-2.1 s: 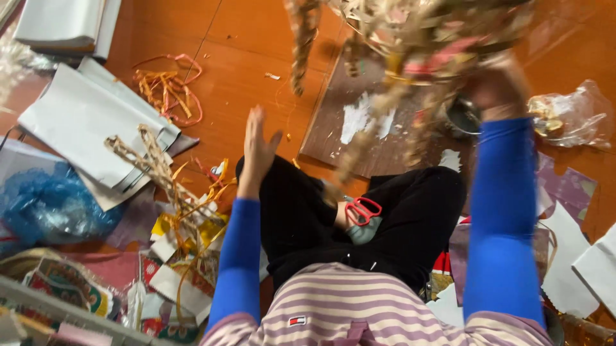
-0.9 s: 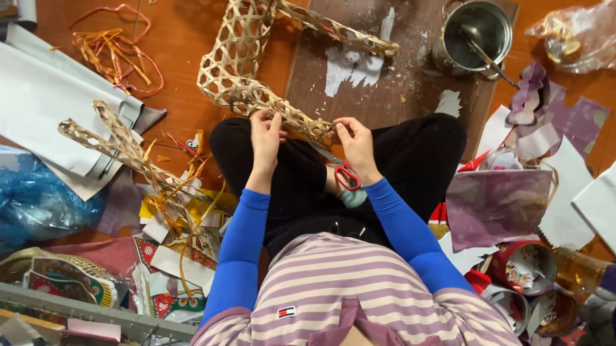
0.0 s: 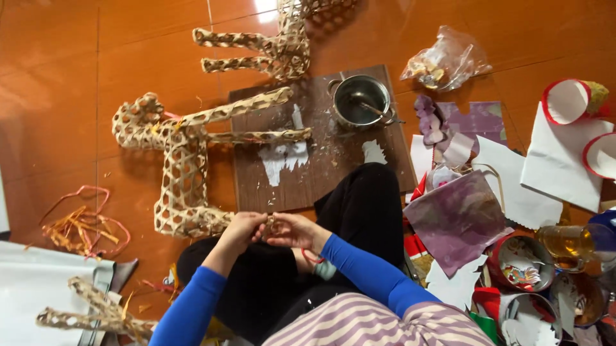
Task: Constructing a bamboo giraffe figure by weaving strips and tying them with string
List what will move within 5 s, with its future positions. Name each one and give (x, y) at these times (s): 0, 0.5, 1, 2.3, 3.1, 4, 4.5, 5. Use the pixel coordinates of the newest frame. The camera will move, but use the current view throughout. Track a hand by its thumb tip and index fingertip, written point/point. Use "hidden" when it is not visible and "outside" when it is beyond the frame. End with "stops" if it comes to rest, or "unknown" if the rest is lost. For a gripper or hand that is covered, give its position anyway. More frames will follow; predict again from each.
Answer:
woven bamboo giraffe frame: (187, 163) (187, 165) (186, 164) (167, 187) (140, 165) (220, 106) (169, 129) (171, 129)
left hand: (269, 214)/(268, 223) (269, 219)/(267, 224) (268, 218)/(268, 222) (247, 226)/(248, 220) (234, 201)/(232, 197) (238, 188)/(224, 179) (191, 210)/(185, 197) (149, 161)/(135, 124)
right hand: (269, 214)/(262, 219) (270, 223)/(258, 223) (269, 220)/(258, 219) (259, 242)/(262, 229) (216, 265)/(202, 233) (248, 223)/(239, 207) (244, 193)/(251, 159) (246, 200)/(247, 167)

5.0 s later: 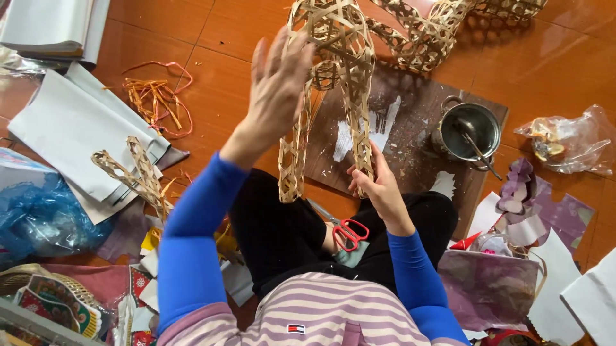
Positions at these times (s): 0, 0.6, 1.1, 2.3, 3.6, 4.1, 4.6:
woven bamboo giraffe frame: (332, 67) (334, 63) (340, 65) (348, 117) (360, 91) (329, 81) (329, 81)
red plastic string: hidden hidden (195, 178) (195, 178) (200, 184) (199, 195) (337, 204)
left hand: (292, 86)/(309, 45) (310, 55)/(337, 27) (312, 60)/(328, 27) (330, 182)/(303, 160) (218, 193)/(213, 197) (217, 210)/(216, 206) (295, 228)/(297, 230)
right hand: (355, 172)/(367, 140) (353, 170)/(364, 137) (347, 173)/(365, 141) (369, 187)/(373, 161) (342, 217)/(343, 204) (273, 235)/(261, 227) (377, 172)/(373, 178)

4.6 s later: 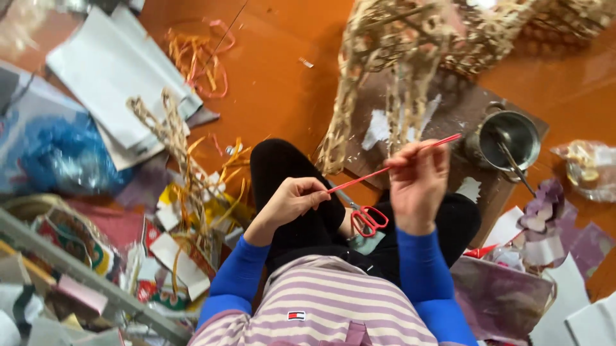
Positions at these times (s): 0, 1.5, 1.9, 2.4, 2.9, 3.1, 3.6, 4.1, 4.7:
red plastic string: (385, 170) (375, 162) (377, 169) (375, 169) (375, 167) (375, 160) (385, 162) (381, 183) (491, 205)
left hand: (327, 194)/(328, 196) (369, 157)/(370, 153) (369, 163)/(374, 159) (371, 161)/(373, 159) (375, 154)/(374, 152) (374, 150)/(371, 148) (382, 161)/(377, 156) (378, 168)/(369, 172) (184, 144)/(182, 144)
right hand: (428, 147)/(422, 152) (375, 160)/(374, 159) (372, 157)/(373, 154) (375, 154)/(375, 156) (383, 149)/(380, 151) (374, 156)/(377, 148) (373, 161)/(375, 156) (377, 175)/(376, 173) (484, 195)/(487, 193)

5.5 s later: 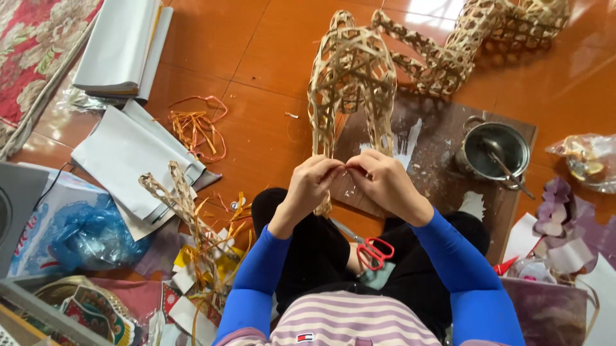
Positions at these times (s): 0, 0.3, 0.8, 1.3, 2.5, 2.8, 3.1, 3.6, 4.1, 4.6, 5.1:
woven bamboo giraffe frame: (352, 86) (352, 86) (352, 86) (352, 88) (348, 90) (354, 86) (356, 82) (361, 82) (365, 86) (357, 90) (357, 78)
red plastic string: (345, 166) (340, 140) (344, 56) (337, 64) (332, 67) (384, 69) (386, 65) (386, 63) (389, 64) (375, 74) (350, 91)
left hand: (344, 169)/(346, 165) (324, 149)/(329, 149) (313, 94)/(317, 86) (332, 89)/(327, 79) (330, 84)/(331, 78) (338, 88)/(333, 78) (342, 87)/(337, 75) (347, 63)/(347, 50) (374, 49)/(366, 45) (356, 64)/(358, 60) (345, 95)/(351, 84)
right hand: (349, 169)/(346, 165) (360, 131)/(354, 134) (364, 45)/(363, 59) (352, 58)/(342, 58) (345, 59)/(335, 54) (342, 98)/(338, 99) (336, 106)/(332, 108) (337, 105)/(336, 106) (335, 108)/(335, 111) (344, 109)/(343, 111) (356, 88)/(351, 90)

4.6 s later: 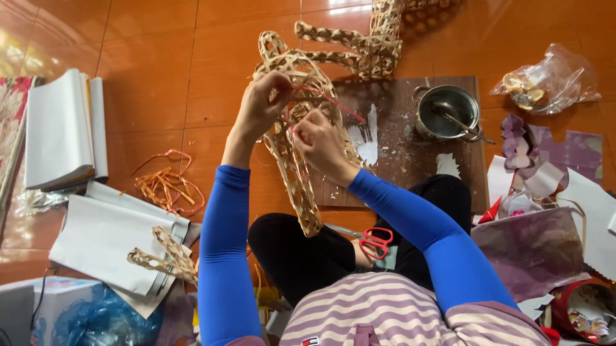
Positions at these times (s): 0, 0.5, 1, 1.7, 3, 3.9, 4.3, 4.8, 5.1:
woven bamboo giraffe frame: (303, 111) (296, 101) (299, 101) (297, 101) (285, 106) (281, 101) (276, 101) (277, 102) (270, 104)
red plastic string: (313, 94) (299, 116) (299, 117) (296, 112) (302, 125) (271, 132) (292, 129) (278, 129) (269, 135)
left hand: (292, 92)/(292, 88) (293, 120)/(295, 110) (292, 117)/(296, 89) (294, 118)/(292, 112) (287, 120)/(281, 120) (280, 126)/(280, 124) (283, 114)/(283, 119) (279, 122)/(276, 122) (264, 119)/(263, 122)
right hand: (297, 134)/(297, 136) (300, 113)/(297, 115) (295, 110)/(301, 106) (294, 112)/(290, 112) (300, 131)/(301, 132) (290, 123)/(289, 125) (286, 120)/(286, 121) (288, 122)/(284, 121) (308, 153)/(298, 144)

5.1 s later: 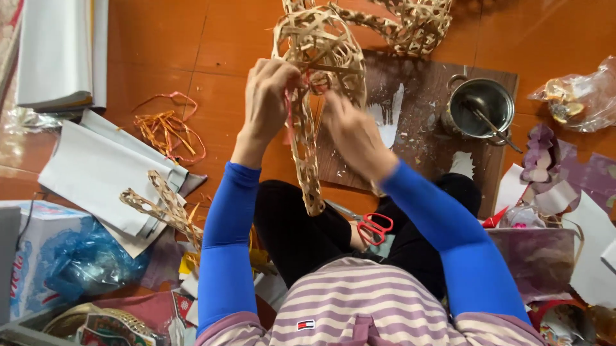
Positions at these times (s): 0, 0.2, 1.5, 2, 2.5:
woven bamboo giraffe frame: (321, 65) (311, 54) stops
red plastic string: (292, 96) (295, 85) (305, 48) (324, 70) (316, 58)
red-handled scissors: (367, 224) (351, 215) (443, 162) (353, 71) (408, 111)
left hand: (297, 79)/(296, 83) (281, 100)/(275, 92) (287, 70)/(298, 58) (331, 92)/(342, 92) (216, 131)/(220, 126)
right hand: (335, 125)/(326, 114) (344, 223)/(351, 229) (460, 177)/(434, 151) (361, 90)/(361, 62) (397, 113)/(409, 110)

